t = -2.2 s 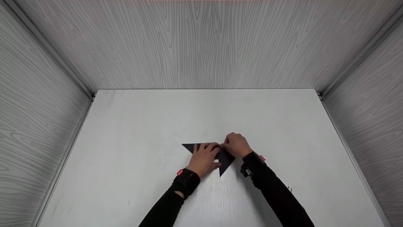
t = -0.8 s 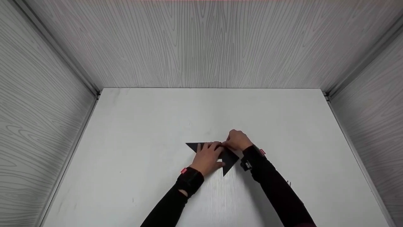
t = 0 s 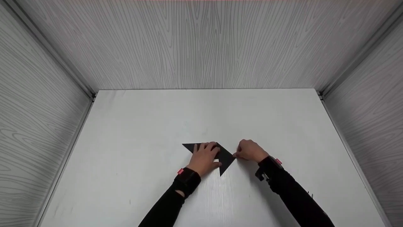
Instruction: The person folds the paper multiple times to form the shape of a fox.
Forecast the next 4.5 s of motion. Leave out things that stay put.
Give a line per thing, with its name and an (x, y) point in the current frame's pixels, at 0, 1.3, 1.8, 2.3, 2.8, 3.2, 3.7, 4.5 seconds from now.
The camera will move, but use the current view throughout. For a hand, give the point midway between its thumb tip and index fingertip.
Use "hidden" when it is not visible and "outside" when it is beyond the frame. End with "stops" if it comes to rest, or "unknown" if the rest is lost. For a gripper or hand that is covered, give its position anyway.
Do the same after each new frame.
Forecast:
left hand: (218, 153) (217, 152) (217, 152) (196, 143) (193, 145) (192, 144) (198, 146) (210, 153)
right hand: (235, 154) (220, 147) stops

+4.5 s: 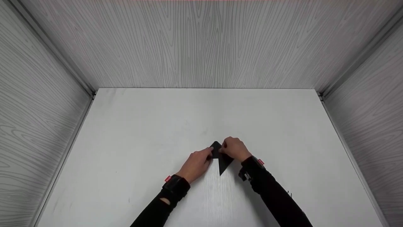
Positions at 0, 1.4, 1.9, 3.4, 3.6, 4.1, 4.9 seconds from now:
left hand: (210, 152) (212, 154) (212, 156) (209, 165) stops

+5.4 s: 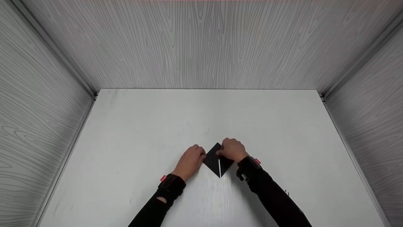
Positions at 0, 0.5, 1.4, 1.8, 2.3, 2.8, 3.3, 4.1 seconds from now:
left hand: (203, 154) (200, 155) (209, 143) (213, 139) (211, 142) (202, 151) (197, 154) (200, 148)

